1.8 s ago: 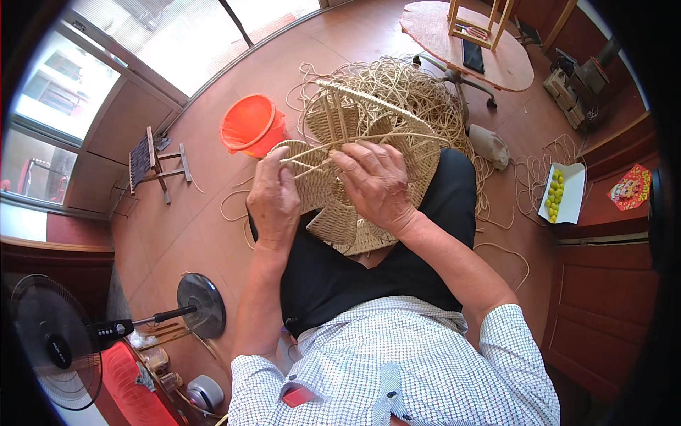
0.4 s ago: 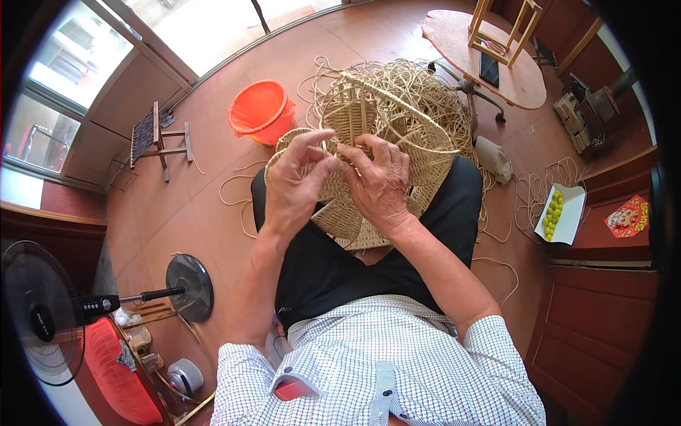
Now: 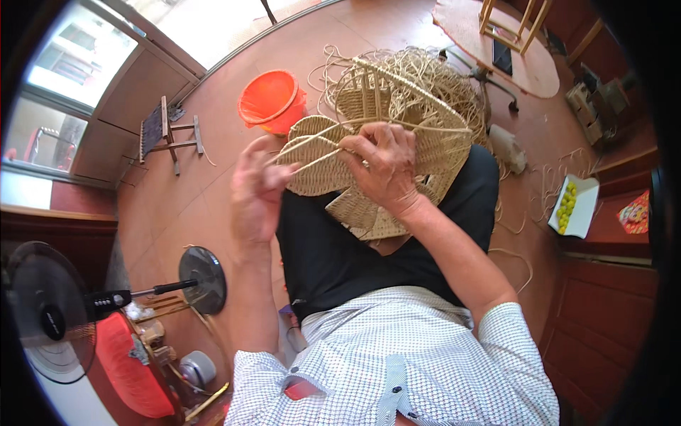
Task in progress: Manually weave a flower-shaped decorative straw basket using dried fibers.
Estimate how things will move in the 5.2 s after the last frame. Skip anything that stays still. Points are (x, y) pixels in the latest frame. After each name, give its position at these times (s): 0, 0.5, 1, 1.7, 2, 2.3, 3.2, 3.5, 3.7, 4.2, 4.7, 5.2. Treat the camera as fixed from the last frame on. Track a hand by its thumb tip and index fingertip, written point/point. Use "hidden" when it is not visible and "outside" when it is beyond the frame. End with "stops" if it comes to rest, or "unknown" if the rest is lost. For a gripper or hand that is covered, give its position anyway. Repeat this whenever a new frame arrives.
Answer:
long straw weaving cord: (314, 162) (259, 208) (342, 156) (267, 207) (256, 301) (331, 116) (293, 186) (267, 224) (278, 220) (309, 187) (288, 217) (329, 181)
left hand: (249, 161)/(260, 144) (161, 280)/(161, 285) (335, 140)/(329, 135) (149, 298)/(154, 298) (199, 258)/(202, 255) (331, 139)/(317, 111) (223, 213)/(230, 200) (157, 338)/(165, 331) (188, 317)/(191, 320) (284, 172)/(281, 164) (216, 259)/(213, 266) (357, 191)/(357, 177)
right hand: (346, 153)/(348, 146) (346, 151)/(349, 146) (354, 146)/(356, 140) (356, 136)/(363, 133) (349, 141)/(352, 137) (352, 144)/(351, 137) (343, 150)/(348, 140) (345, 142)/(351, 138) (350, 141)/(356, 136) (354, 140)/(358, 134) (355, 138)/(359, 133) (367, 121)/(372, 118)

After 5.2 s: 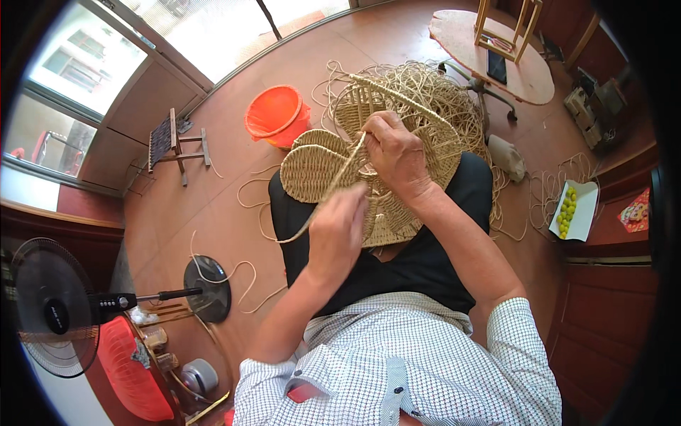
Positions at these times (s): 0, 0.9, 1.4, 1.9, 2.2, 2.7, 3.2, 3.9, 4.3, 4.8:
flower-shaped woven straw basket: (375, 165) (376, 165) (382, 166) (379, 165) (382, 166) (395, 165) (378, 168) (374, 167) (376, 167) (379, 165)
long straw weaving cord: (330, 190) (303, 168) (408, 128) (312, 185) (315, 184) (506, 186) (489, 219) (438, 165) (482, 178) (477, 165)
left hand: (356, 199)/(356, 186) (359, 154)/(359, 145) (389, 138)/(382, 137) (389, 147)/(385, 144) (397, 146)/(395, 136) (402, 145)/(403, 142) (389, 148)/(389, 143) (387, 140)/(386, 135) (387, 130)/(382, 131) (394, 143)/(391, 138)
right hand: (366, 133)/(371, 130) (368, 133)/(364, 105) (445, 111)/(450, 104) (400, 136)/(406, 110) (412, 136)/(418, 118) (604, 237)/(603, 235) (589, 339)/(586, 340) (486, 174)/(481, 169) (539, 210)/(540, 200) (415, 142)/(416, 116)

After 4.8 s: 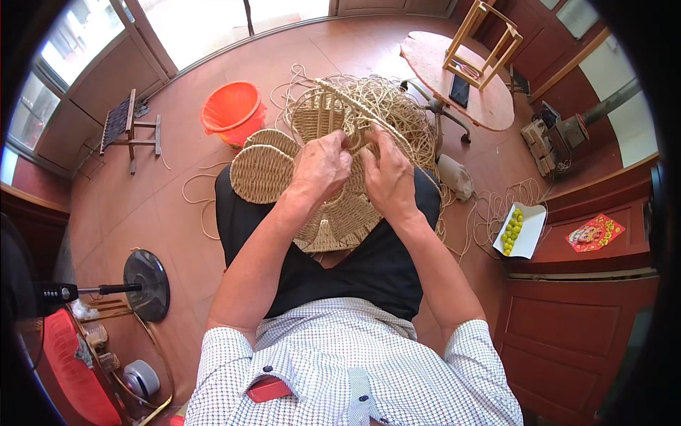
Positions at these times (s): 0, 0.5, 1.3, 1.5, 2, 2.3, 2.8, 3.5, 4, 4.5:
long straw weaving cord: (426, 179) (387, 155) (444, 223) (423, 212) (393, 174) (450, 197) (371, 132) (372, 123) (361, 124) (294, 131)
left hand: (345, 150)/(343, 146) (358, 156)/(354, 144) (339, 140)/(335, 138) (343, 140)/(340, 139) (342, 142)/(336, 141) (343, 135)/(336, 134) (333, 136)/(325, 135) (331, 129)/(330, 117) (296, 145)/(300, 121) (294, 109)/(290, 104)
right hand: (366, 151)/(371, 127) (420, 149)/(419, 134) (528, 302)/(528, 298) (504, 251)/(508, 243) (440, 195)/(437, 187) (510, 247)/(515, 244) (353, 167)/(350, 145) (332, 162)/(333, 151) (329, 163)/(331, 141) (308, 172)/(306, 142)

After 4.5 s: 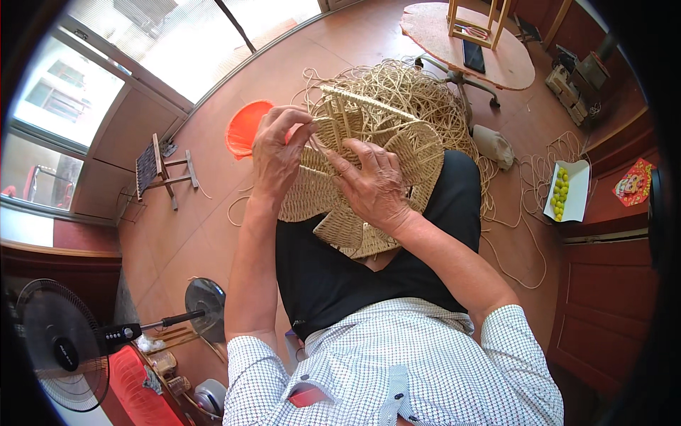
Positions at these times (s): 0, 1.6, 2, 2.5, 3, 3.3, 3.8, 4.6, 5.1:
flower-shaped woven straw basket: (356, 176) (359, 174) (360, 175) (358, 176) (355, 175) (357, 175) (357, 175) (378, 186) (372, 177)
long straw weaving cord: (317, 143) (244, 233) (322, 187) (283, 236) (284, 136) (303, 135) (305, 125) (334, 150) (315, 177)
left hand: (310, 121)/(305, 118) (193, 336)/(187, 332) (309, 170)/(303, 159) (162, 250)/(164, 253) (254, 264)/(264, 269) (301, 152)/(293, 135) (311, 143)/(289, 118) (335, 159)/(326, 134) (313, 176)/(309, 154)
right hand: (342, 179)/(331, 152) (324, 170)/(324, 166) (332, 162)/(330, 156) (335, 153)/(337, 148) (329, 155)/(330, 151) (329, 163)/(327, 152) (355, 155)/(350, 137) (436, 155)/(440, 140) (426, 139)/(431, 122)

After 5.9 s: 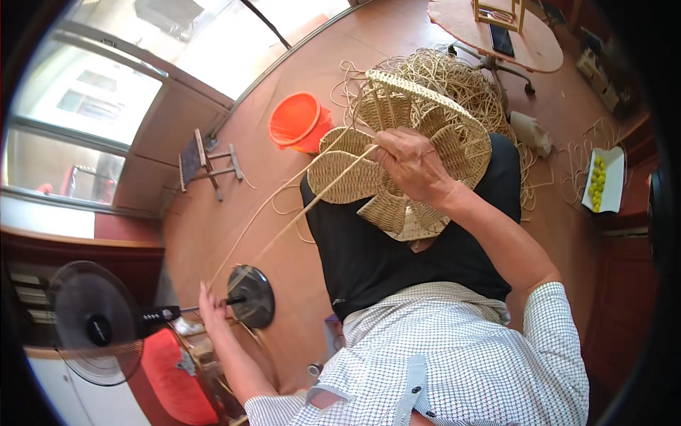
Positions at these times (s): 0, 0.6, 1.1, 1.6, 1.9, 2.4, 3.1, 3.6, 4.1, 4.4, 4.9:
long straw weaving cord: (298, 216) (366, 213) (354, 228) (358, 171) (376, 182) (342, 178) (349, 178) (364, 160) (360, 161) (360, 154) (546, 200)
left hand: (197, 282)/(206, 280) (309, 206)/(302, 199) (226, 242)/(226, 241) (384, 154)/(383, 140) (389, 142)/(384, 142) (394, 149)/(395, 142) (401, 152)/(399, 137) (431, 137)/(424, 138) (426, 148)/(423, 139) (438, 149)/(437, 137) (435, 147)/(434, 142)
right hand: (372, 151)/(382, 150) (390, 146)/(393, 143) (387, 127)/(391, 142) (392, 111)/(394, 132) (396, 114)/(393, 119) (395, 124)/(383, 91) (436, 131)/(434, 115) (478, 133)/(480, 108) (438, 135)/(453, 95) (468, 139)/(468, 116) (636, 272)/(635, 274)

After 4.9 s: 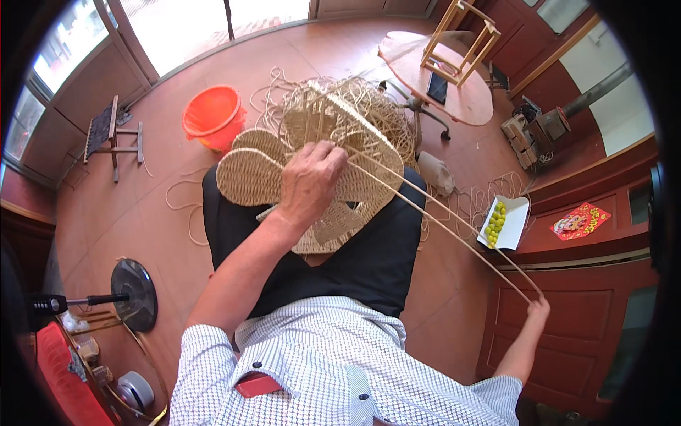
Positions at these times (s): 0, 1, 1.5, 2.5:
long straw weaving cord: (442, 226) (401, 200) (403, 183) (429, 246)
left hand: (339, 163)/(339, 159) (330, 144)/(325, 143) (331, 164)/(329, 150) (333, 143)/(326, 142)
right hand: (537, 289)/(536, 291) (407, 244)/(399, 223) (342, 153)/(354, 131) (524, 346)/(522, 346)

